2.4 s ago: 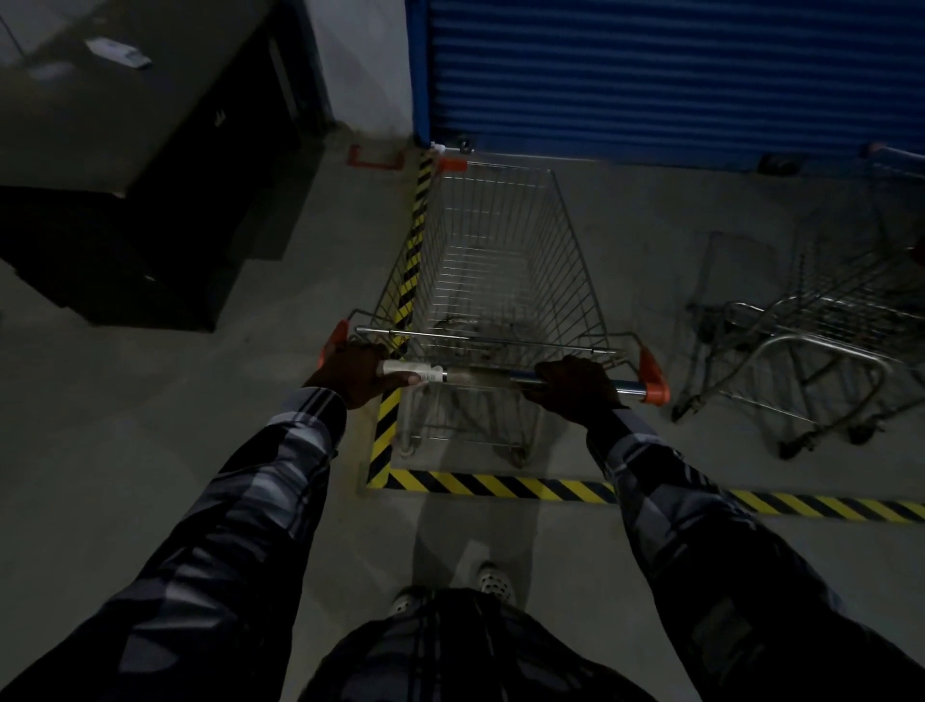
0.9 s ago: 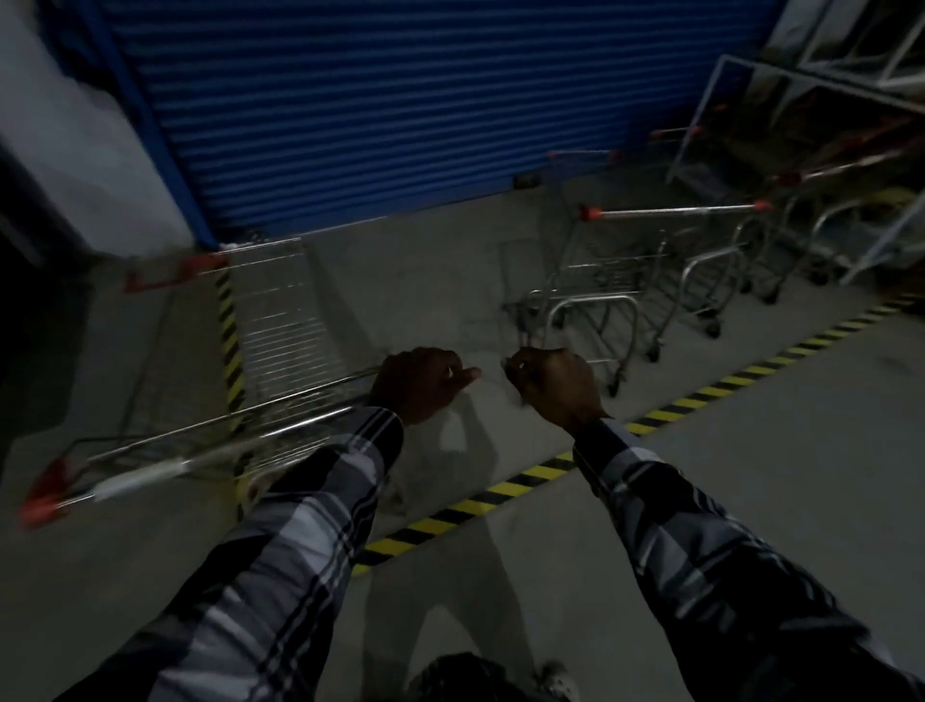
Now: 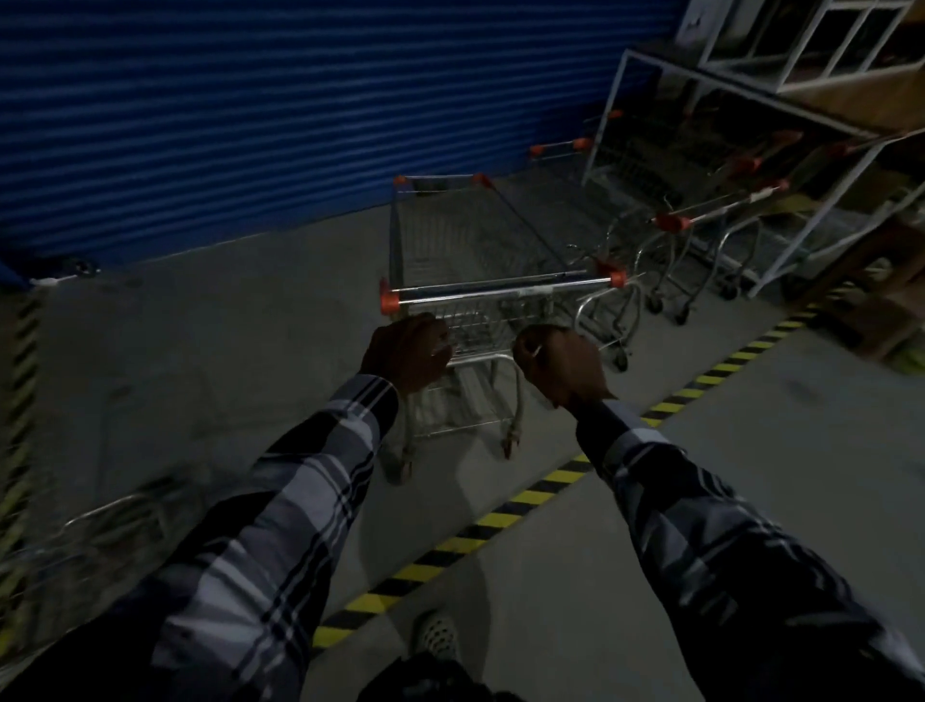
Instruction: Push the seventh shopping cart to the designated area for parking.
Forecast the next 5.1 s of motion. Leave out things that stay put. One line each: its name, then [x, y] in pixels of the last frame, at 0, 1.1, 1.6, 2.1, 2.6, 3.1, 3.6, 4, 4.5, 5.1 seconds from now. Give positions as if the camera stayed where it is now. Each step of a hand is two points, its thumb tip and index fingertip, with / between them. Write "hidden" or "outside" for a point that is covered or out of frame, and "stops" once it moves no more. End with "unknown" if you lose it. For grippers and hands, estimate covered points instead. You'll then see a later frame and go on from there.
wire shopping cart with orange corners: [477, 268] [425, 282] [338, 316] [272, 357] [319, 407] [350, 457] [320, 465] [271, 389] [256, 342] [274, 423]
left hand: [450, 351]/[444, 336] [404, 306]/[375, 312] [275, 383]/[244, 388] [190, 503]/[161, 511] outside/[207, 682] outside outside [168, 644]/[153, 595] [174, 501]/[134, 510] outside
right hand: [519, 349]/[521, 354] [471, 303]/[466, 289] [360, 366]/[366, 350] [308, 461]/[312, 436] [385, 630]/[396, 570] outside outside [291, 564]/[341, 514] [268, 457]/[300, 422] outside/[326, 626]

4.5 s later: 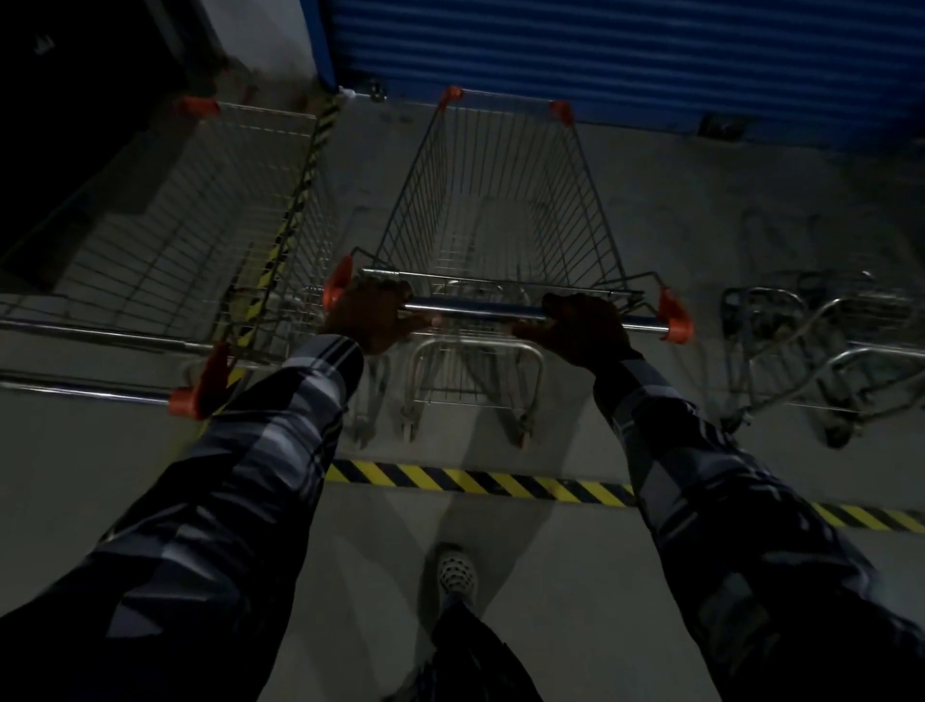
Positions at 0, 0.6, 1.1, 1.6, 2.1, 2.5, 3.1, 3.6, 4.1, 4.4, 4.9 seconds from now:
wire shopping cart with orange corners: [499, 217] [449, 377] [445, 453] [459, 310] [458, 237] [449, 229] [451, 229] [458, 235] [452, 237] [446, 236] [445, 244]
left hand: [437, 321]/[400, 310] [357, 520]/[328, 464] [369, 645]/[332, 571] [389, 452]/[357, 414] [394, 340]/[368, 335] [378, 349]/[363, 331] [379, 343]/[355, 328] [380, 348]/[353, 334] [384, 355]/[365, 332] [381, 354]/[361, 336] [384, 366]/[358, 342]
right hand: [515, 328]/[547, 312] [461, 532]/[510, 493] [488, 641]/[542, 582] [484, 453]/[523, 415] [479, 372]/[516, 345] [469, 360]/[509, 347] [465, 353]/[506, 341] [464, 360]/[504, 349] [472, 364]/[509, 351] [467, 365]/[506, 350] [465, 375]/[506, 361]

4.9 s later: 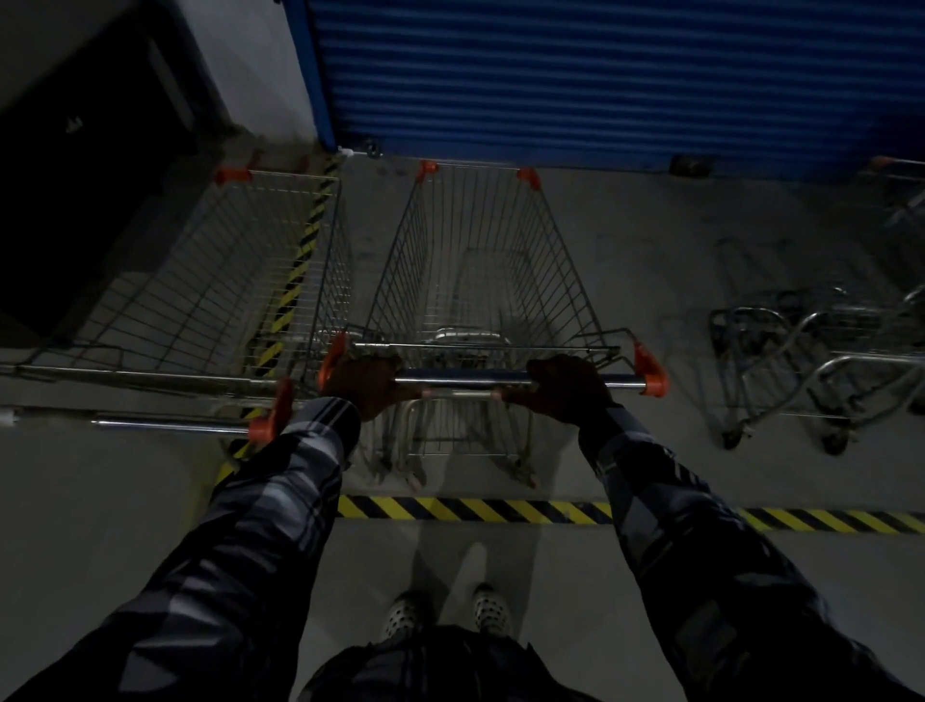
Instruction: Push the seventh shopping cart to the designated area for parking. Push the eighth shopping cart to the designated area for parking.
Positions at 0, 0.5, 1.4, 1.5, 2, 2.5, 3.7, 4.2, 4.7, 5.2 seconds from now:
wire shopping cart with orange corners: [477, 282] [479, 294] [478, 298] [477, 299] [461, 302] stops
wire shopping cart with orange corners: [846, 330] [846, 330] [846, 330] [846, 330] [846, 330] [846, 330] outside [905, 255] [787, 267] [715, 331]
left hand: [433, 388]/[401, 371] [426, 412]/[394, 393] [438, 430]/[406, 403] [456, 423]/[422, 396] [770, 438]/[722, 437] outside outside outside/[909, 288] [886, 330]/[801, 339] [846, 473]/[753, 475]
right hand: [501, 393]/[532, 380] [501, 417]/[534, 400] [501, 433]/[536, 419] [516, 430]/[544, 411] [838, 450]/[829, 449] outside outside outside outside outside/[912, 464]

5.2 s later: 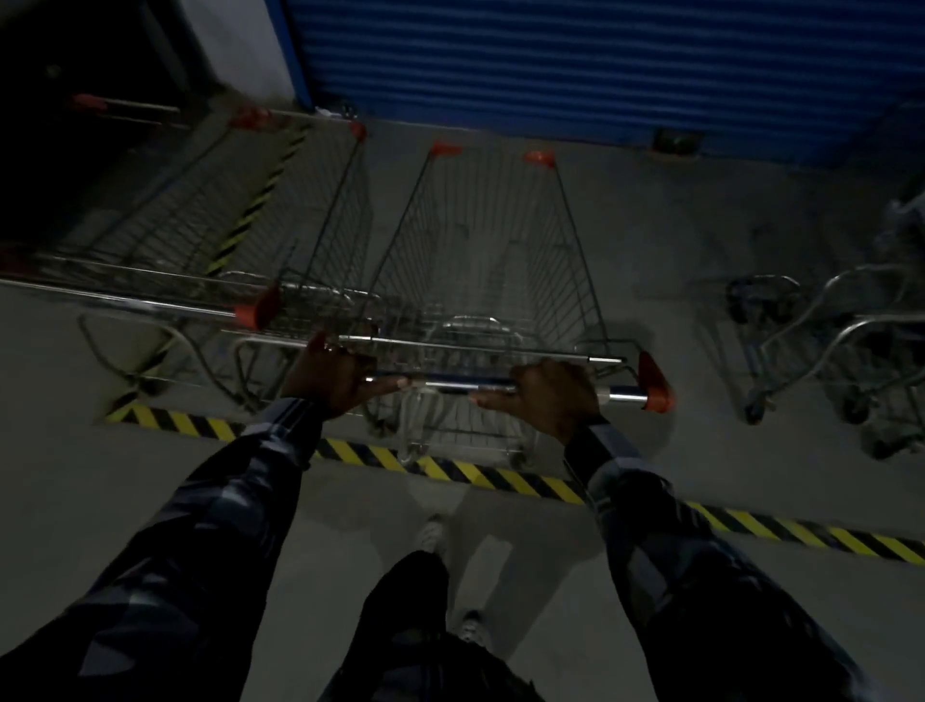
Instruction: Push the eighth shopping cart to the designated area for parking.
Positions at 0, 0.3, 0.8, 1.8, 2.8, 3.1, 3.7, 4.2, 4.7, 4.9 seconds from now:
wire shopping cart with orange corners: [484, 275] [442, 304] [400, 303] [462, 185] [439, 212] [444, 209] [444, 223] [440, 237] [436, 237] [432, 235]
left hand: [400, 380]/[365, 386] [342, 421]/[300, 425] [320, 426]/[285, 430] [403, 244]/[393, 267] [371, 281]/[370, 300] [389, 281]/[372, 305] [389, 309]/[367, 327] [376, 326]/[354, 341] [373, 326]/[356, 340] [382, 322]/[348, 341]
right hand: [476, 401]/[512, 391] [415, 452]/[465, 437] [398, 452]/[456, 436] [464, 270]/[501, 276] [445, 312]/[487, 322] [465, 309]/[500, 314] [465, 328]/[499, 330] [457, 346]/[497, 347] [452, 345]/[491, 350] [445, 338]/[488, 348]

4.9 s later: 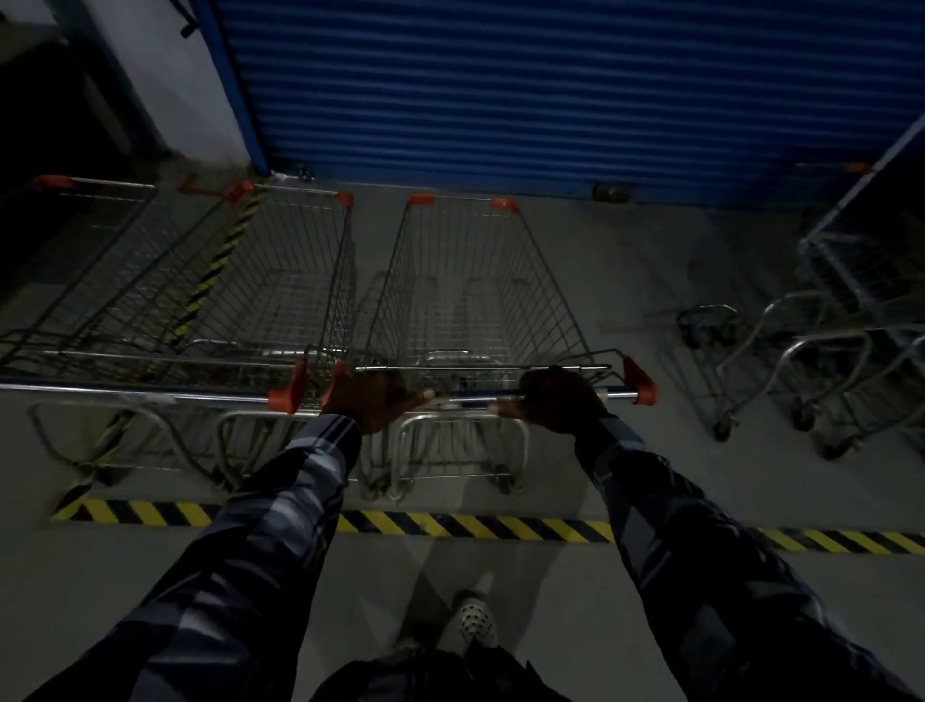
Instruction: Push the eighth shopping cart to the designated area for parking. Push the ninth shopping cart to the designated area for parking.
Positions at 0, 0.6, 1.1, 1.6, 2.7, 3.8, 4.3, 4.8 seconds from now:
wire shopping cart with orange corners: [817, 311] [817, 311] [817, 311] [817, 311] [911, 249] [767, 287] [710, 317] [714, 306]
left hand: [434, 393]/[392, 413] [762, 461]/[720, 456] outside outside outside [813, 342]/[767, 346] [777, 406]/[713, 407] [802, 395]/[716, 399]
right hand: [493, 403]/[529, 407] [790, 467]/[787, 473] outside outside outside [894, 357]/[908, 375] [867, 418]/[864, 426] [869, 402]/[859, 407]

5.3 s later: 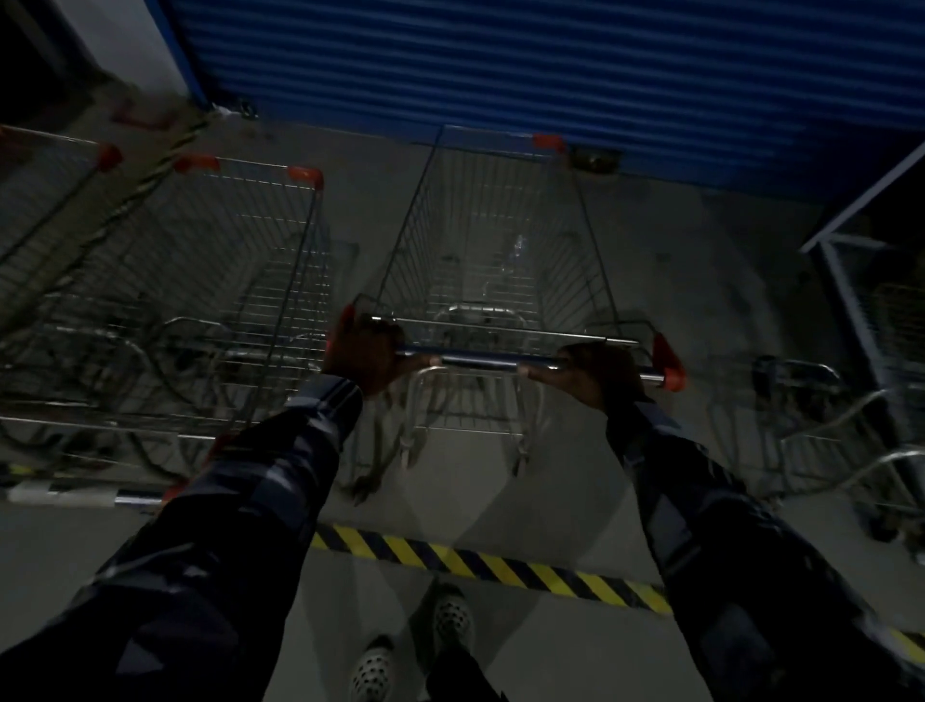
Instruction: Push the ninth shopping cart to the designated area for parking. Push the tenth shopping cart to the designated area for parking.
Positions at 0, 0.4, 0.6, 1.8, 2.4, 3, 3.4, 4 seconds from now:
wire shopping cart with orange corners: [499, 253] [509, 210] [507, 220] [421, 427] [442, 438] [429, 455] [425, 484] [630, 575]
left hand: [436, 358]/[391, 362] [454, 296]/[411, 293] [444, 307]/[399, 313] [336, 540]/[319, 492] [332, 580]/[316, 505] [329, 569]/[311, 512] [407, 601]/[385, 526] outside
right hand: [526, 372]/[567, 381] [525, 314]/[569, 323] [521, 323]/[562, 335] [462, 586]/[532, 569] [465, 581]/[523, 555] [456, 597]/[522, 601] [568, 625]/[592, 602] outside

